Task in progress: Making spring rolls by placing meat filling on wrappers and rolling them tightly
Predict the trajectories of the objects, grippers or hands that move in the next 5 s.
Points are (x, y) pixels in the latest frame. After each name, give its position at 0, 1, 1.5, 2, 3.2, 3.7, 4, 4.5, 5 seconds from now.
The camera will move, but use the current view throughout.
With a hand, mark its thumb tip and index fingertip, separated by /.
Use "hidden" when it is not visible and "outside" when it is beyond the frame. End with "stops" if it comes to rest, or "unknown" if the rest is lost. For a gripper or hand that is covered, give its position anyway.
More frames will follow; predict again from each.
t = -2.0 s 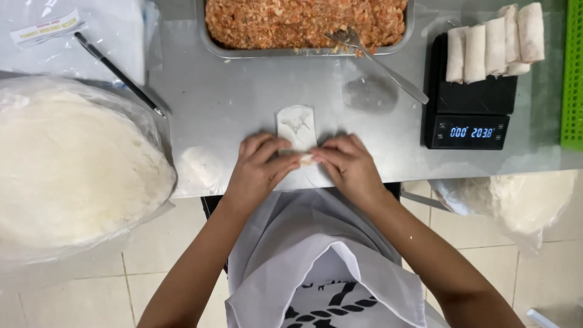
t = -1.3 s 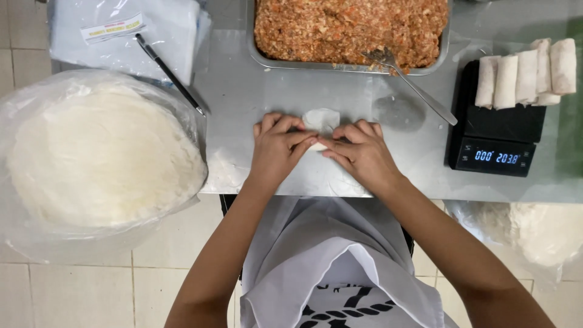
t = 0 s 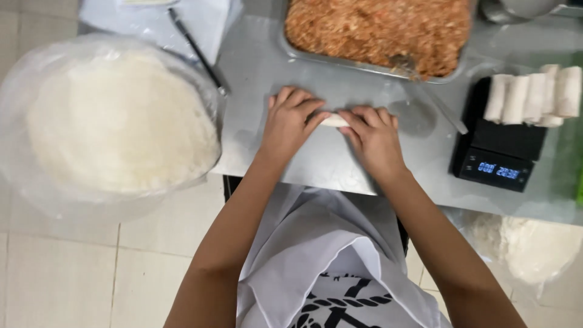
white spring roll: (334, 120) (557, 87) stops
spring roll wrapper: hidden (285, 114) (333, 123) (332, 125) (342, 164) (349, 159) (334, 149) (344, 144) (332, 120)
spring roll wrapper: hidden (285, 114) (333, 123) (332, 125) (329, 153) (234, 127) (124, 127) hidden hidden
metal fork: (430, 94) (430, 94) (430, 94) (430, 94) (430, 94) (430, 94) (430, 94) (425, 88) (437, 75)
left hand: (328, 116)/(323, 106) (218, 118)/(215, 91) (359, 162)/(352, 151) (364, 171)/(364, 129) (341, 139)/(337, 125) (170, 128)/(170, 134) (58, 114)/(40, 114) (338, 142)/(346, 132) (327, 173)/(328, 160)
right hand: (343, 129)/(340, 115) (412, 160)/(373, 145) (360, 160)/(361, 146) (364, 155)/(365, 142) (362, 145)/(363, 130) (415, 131)/(412, 130) (395, 132)/(402, 111) (432, 107)/(432, 91) (448, 107)/(435, 89)

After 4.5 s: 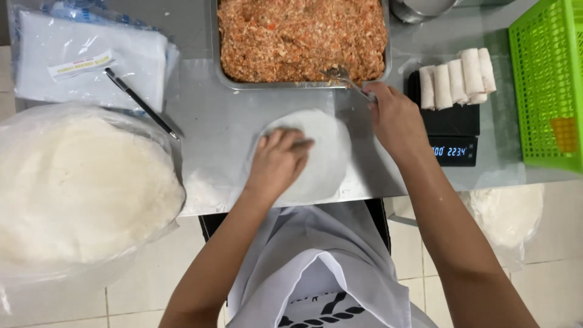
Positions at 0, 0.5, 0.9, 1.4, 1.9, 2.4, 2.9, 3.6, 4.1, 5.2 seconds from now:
spring roll wrapper: (304, 157) (287, 137) (286, 135) (279, 134) (282, 146) (282, 148) (283, 147) (284, 150) (284, 146) (277, 148)
metal fork: (362, 91) (368, 79) (316, 153) (328, 148) (376, 91) (425, 94) (402, 65) (403, 79) (377, 76) (390, 95)
left hand: (298, 156)/(304, 145) (295, 188)/(292, 175) (290, 181)/(289, 179) (290, 184)/(288, 184) (287, 197)/(286, 198) (287, 196)/(285, 197) (287, 195)/(285, 197) (289, 196)/(286, 198) (281, 178)/(282, 173) (261, 169)/(258, 166)
right hand: (375, 106)/(371, 92) (388, 103)/(372, 90) (342, 167)/(325, 157) (347, 161)/(335, 151) (400, 119)/(387, 102) (440, 99)/(438, 105) (430, 81)/(422, 76) (436, 96)/(423, 87) (393, 89)/(381, 82) (286, 173)/(283, 169)

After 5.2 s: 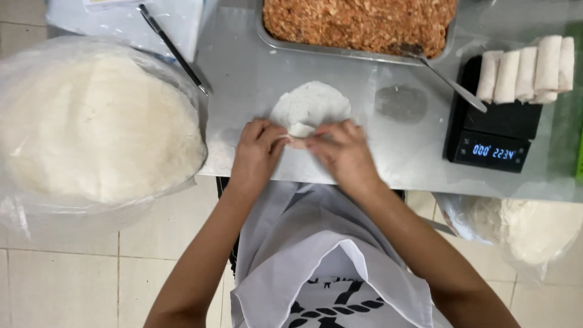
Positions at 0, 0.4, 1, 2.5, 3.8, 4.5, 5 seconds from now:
spring roll wrapper: (307, 118) (321, 115) (323, 111) (328, 134) (328, 131) (321, 126) (325, 121)
left hand: (286, 139)/(284, 135) (302, 144)/(310, 144) (314, 144)/(328, 121) (322, 165)/(335, 160) (317, 153)/(320, 142) (314, 129)/(314, 126) (310, 123)/(313, 115)
right hand: (313, 147)/(310, 142) (305, 145)/(301, 114) (327, 150)/(329, 131) (374, 159)/(354, 91) (332, 154)/(330, 144) (325, 140)/(323, 130) (338, 126)/(335, 116)

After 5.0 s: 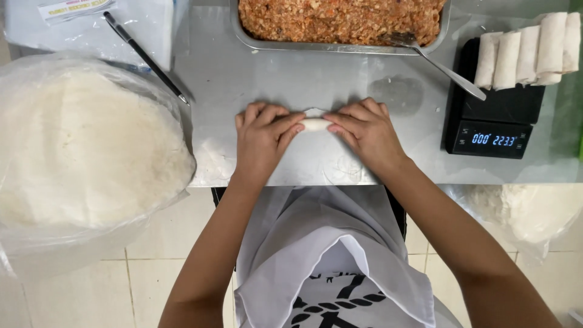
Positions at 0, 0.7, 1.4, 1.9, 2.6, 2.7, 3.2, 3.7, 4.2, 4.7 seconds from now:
spring roll wrapper: (315, 123) (379, 136) (458, 55) (454, 55) (399, 114) (414, 111) (392, 115) (392, 115) (392, 115) (421, 105)
pile of spring rolls: (527, 54) (527, 54) (527, 54) (517, 50) (536, 41) (536, 41) (520, 45) (522, 47) (521, 42) (526, 51)
left hand: (301, 126)/(303, 117) (310, 166)/(310, 133) (148, 150)/(133, 140) (408, 109)/(441, 83) (364, 132)/(374, 120) (396, 117)/(404, 106) (455, 61)/(501, 14) (467, 86)/outside (504, 69)/outside (408, 89)/(415, 93)
right hand: (330, 127)/(326, 116) (390, 145)/(391, 129) (337, 209)/(334, 201) (492, 104)/(477, 41) outside outside (551, 42)/(563, 14) (504, 90)/outside (504, 82)/outside (558, 184)/outside

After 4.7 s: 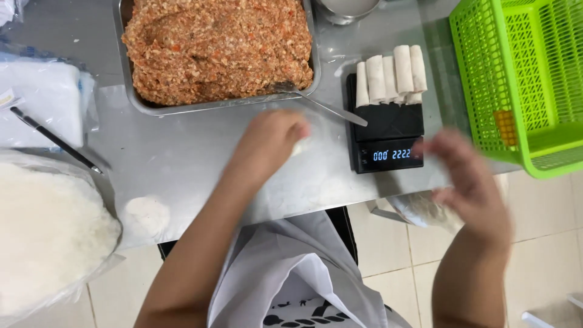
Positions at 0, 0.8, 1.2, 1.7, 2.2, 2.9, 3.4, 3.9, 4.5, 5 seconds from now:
spring roll wrapper: (299, 143) (285, 228) (299, 165) (328, 123) stops
spring roll wrapper: hidden hidden hidden (18, 230) (129, 233) (237, 183) (220, 172) (220, 164) (229, 173) (229, 179)
metal fork: (322, 105) (322, 105) (322, 105) (322, 105) (322, 105) (285, 84) (274, 102) (262, 193) (266, 196) (244, 113)
left hand: (300, 128)/(307, 130) (281, 236)/(286, 221) (223, 219)/(219, 193) (91, 212)/(69, 208) (39, 223)/(17, 218) (218, 163)/(204, 152) (190, 145)/(175, 135) (233, 221)/(230, 219) (238, 229)/(235, 228) (239, 235)/(239, 234)
right hand: (423, 192)/(428, 133) (290, 238)/(285, 215) (304, 180)/(306, 156) (266, 214)/(254, 198) (294, 147)/(292, 136) (322, 96)/(289, 80) (298, 118)/(281, 115) (288, 202)/(269, 194) (287, 205)/(269, 195) (277, 134)/(253, 119)

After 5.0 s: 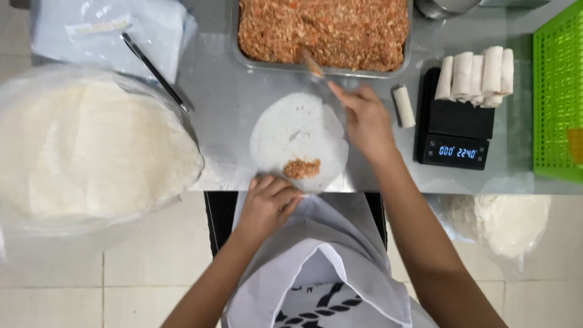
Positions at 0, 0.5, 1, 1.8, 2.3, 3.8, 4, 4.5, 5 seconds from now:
spring roll wrapper: (299, 142) (298, 133) (298, 135) (316, 131) (304, 131) (305, 150) (306, 148) (304, 138) (307, 139)
metal fork: (326, 82) (373, 96) stops
left hand: (299, 197)/(298, 195) (294, 161)/(294, 154) (275, 161)/(272, 159) (310, 159)/(323, 155) (317, 164)/(317, 153) (309, 177)/(310, 166) (301, 172)/(302, 167) (299, 149)/(294, 151) (298, 150)/(297, 143)
right hand: (352, 108)/(334, 89) (306, 168)/(302, 165) (304, 164)/(303, 160) (337, 163)/(334, 158) (336, 133)/(340, 100) (312, 182)/(312, 170) (314, 172)/(311, 164) (313, 153)/(313, 147) (319, 155)/(316, 145)

